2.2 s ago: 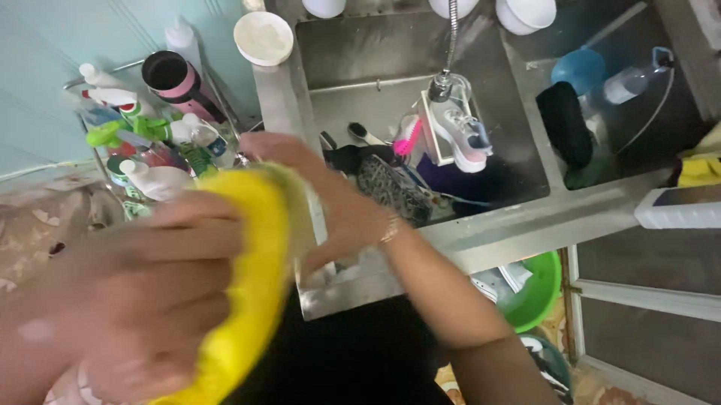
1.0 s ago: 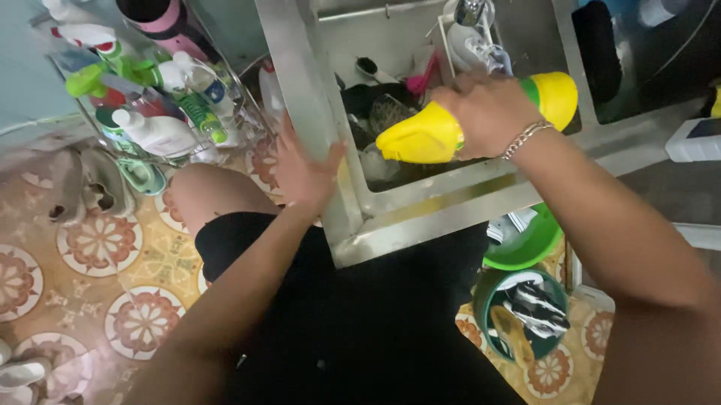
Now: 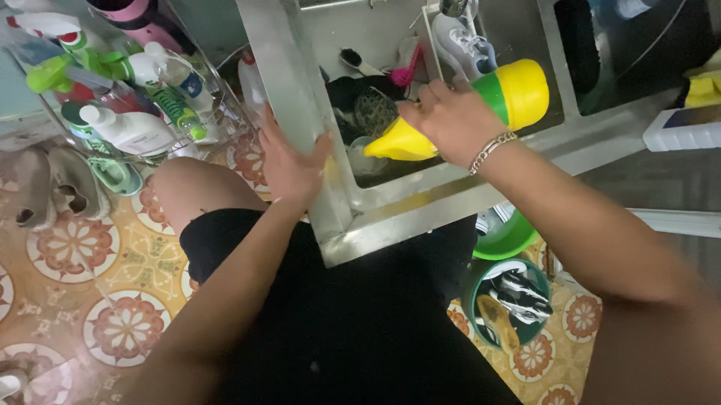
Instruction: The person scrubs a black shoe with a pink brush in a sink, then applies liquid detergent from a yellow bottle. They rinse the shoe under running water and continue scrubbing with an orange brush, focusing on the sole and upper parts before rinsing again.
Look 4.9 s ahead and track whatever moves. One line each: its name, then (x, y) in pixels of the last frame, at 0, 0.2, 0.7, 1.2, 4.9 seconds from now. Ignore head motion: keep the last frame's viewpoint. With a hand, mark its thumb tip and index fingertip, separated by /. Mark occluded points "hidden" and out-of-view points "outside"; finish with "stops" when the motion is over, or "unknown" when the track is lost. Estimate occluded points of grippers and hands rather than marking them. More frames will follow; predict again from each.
chrome flexible faucet sprayer: (453, 6) (453, 6) (453, 6) (453, 6) (453, 35)
right hand: (436, 128)/(407, 108) (430, 128)/(403, 107) (426, 129)/(402, 107) (446, 125)/(410, 100) outside

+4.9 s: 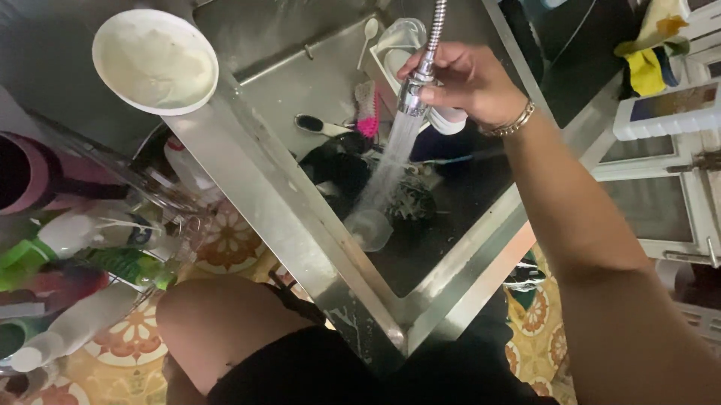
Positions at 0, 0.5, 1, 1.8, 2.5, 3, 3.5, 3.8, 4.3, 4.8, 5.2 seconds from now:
chrome flexible faucet sprayer: (415, 96) (422, 88) (427, 91) (400, 95) stops
black sneaker: (408, 202) (408, 202) (408, 202) (406, 202) (403, 131) (495, 67) (501, 71) (450, 92) (342, 210) (366, 242) (375, 263)
right hand: (421, 99)/(408, 71) (429, 90)/(416, 65) (430, 91)/(419, 64) (388, 155)/(384, 127) (410, 140)/(424, 113) (503, 80)/(529, 53) (507, 95)/(546, 50) (465, 119)/(482, 73) (396, 154)/(394, 158) (374, 183)/(375, 172) (397, 202)/(385, 183)

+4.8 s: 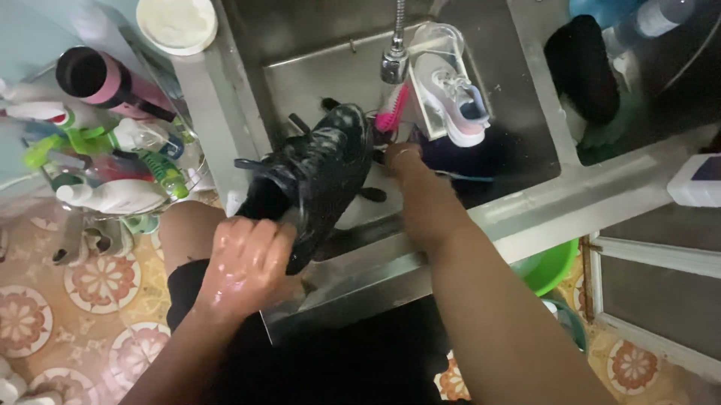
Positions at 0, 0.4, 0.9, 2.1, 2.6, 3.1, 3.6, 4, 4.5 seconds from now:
black sneaker: (310, 183) (303, 202) (278, 199) (352, 179) (318, 150) (367, 169) (377, 168) (376, 165) (384, 169)
orange and white scrub brush: (386, 162) (376, 162) hidden hidden (403, 202) (385, 231) (397, 228) (414, 220) (383, 249)
left hand: (305, 267)/(290, 228) (296, 292)/(280, 239) (287, 294)/(255, 259) (287, 231)/(293, 202) (299, 161)/(340, 161) (345, 173)/(366, 176) (349, 173)/(370, 183) (350, 173)/(369, 176) (354, 177)/(373, 174)
right hand: (389, 168)/(397, 159) (382, 178)/(381, 159) (332, 195)/(310, 187) (389, 231)/(372, 200) (421, 228)/(421, 210) (392, 237)/(395, 227) (384, 239)/(393, 235) (394, 235)/(408, 238) (380, 246)/(384, 244)

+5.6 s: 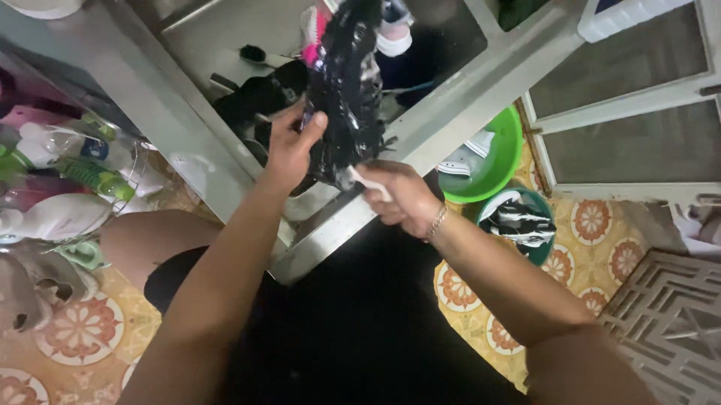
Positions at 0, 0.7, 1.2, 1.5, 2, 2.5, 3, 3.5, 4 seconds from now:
orange and white scrub brush: (366, 182) (365, 163) (394, 141) (390, 136) (362, 167) (379, 141) (360, 164) (388, 137) (378, 158)
left hand: (325, 116)/(330, 113) (317, 105)/(329, 114) (316, 106)/(333, 110) (314, 102)/(331, 115) stops
right hand: (362, 172)/(364, 182) (370, 153)/(377, 149) (379, 160)/(383, 153) (371, 154)/(378, 151) (366, 161)/(374, 156) (375, 147)/(378, 138) (357, 159)/(365, 154) (374, 157)/(379, 148) (370, 163)/(378, 156)

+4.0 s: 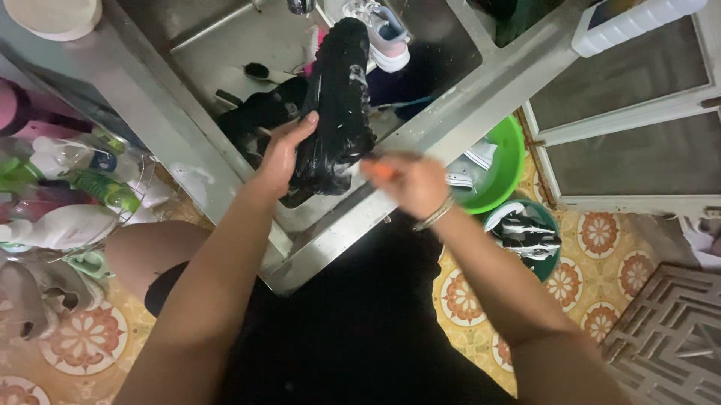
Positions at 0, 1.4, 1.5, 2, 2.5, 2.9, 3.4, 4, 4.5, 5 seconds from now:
black sneaker: (336, 107) (338, 107) (338, 112) (339, 109) (262, 80) (243, 77) (267, 69) (322, 106) (325, 111) (332, 119)
orange and white scrub brush: (375, 169) (351, 187) (350, 197) (360, 192) (389, 114) (383, 125) (376, 137) (368, 153) (347, 177) (348, 189)
left hand: (311, 113)/(330, 120) (311, 125)/(325, 129) (311, 129)/(322, 136) (314, 125)/(324, 131) (233, 94)/(263, 80) (215, 99)/(248, 80) (239, 98)/(273, 93) (301, 117)/(313, 132) (301, 118)/(316, 128) (308, 124)/(316, 130)
right hand: (367, 173)/(376, 166) (356, 191)/(364, 188) (354, 194)/(361, 197) (353, 189)/(358, 189) (391, 121)/(385, 126) (319, 183)/(307, 170) (354, 145)/(348, 132) (366, 147)/(361, 157) (357, 168)/(351, 166) (356, 174)/(352, 175)

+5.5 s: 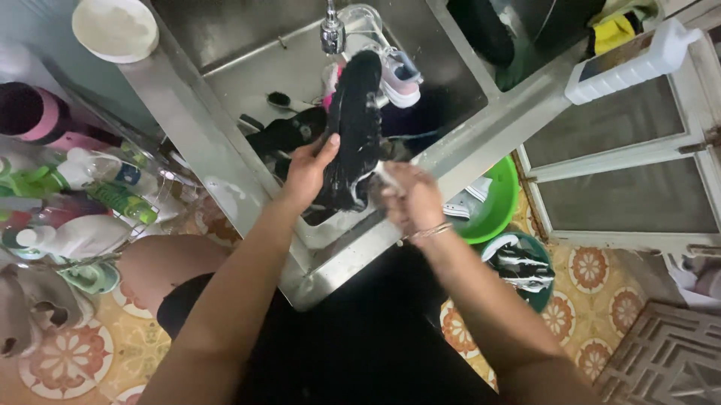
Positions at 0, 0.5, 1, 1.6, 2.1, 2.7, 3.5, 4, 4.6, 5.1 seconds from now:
black sneaker: (353, 130) (349, 126) (338, 120) (348, 121) (293, 87) (345, 86) stops
orange and white scrub brush: (388, 178) (359, 189) (349, 181) (375, 194) (392, 122) (415, 100) (414, 99) (333, 180) (390, 130) (418, 175)
black insole: (287, 132) (287, 132) (287, 132) (287, 132) (287, 132) (287, 132) (313, 111) (309, 127) (335, 170) (390, 180)
left hand: (334, 137)/(338, 151) (326, 135)/(332, 155) (308, 132)/(332, 139) (322, 132)/(329, 138) (269, 100)/(284, 106) (316, 102)/(318, 104) (301, 138)/(286, 130) (292, 181)/(282, 153) (321, 205)/(312, 174) (373, 202)/(366, 157)
right hand: (383, 172)/(380, 177) (373, 184)/(372, 188) (365, 183)/(363, 183) (369, 194)/(370, 189) (412, 141)/(409, 140) (414, 106)/(418, 99) (412, 106)/(418, 97) (336, 186)/(343, 187) (391, 143)/(386, 136) (417, 180)/(425, 172)

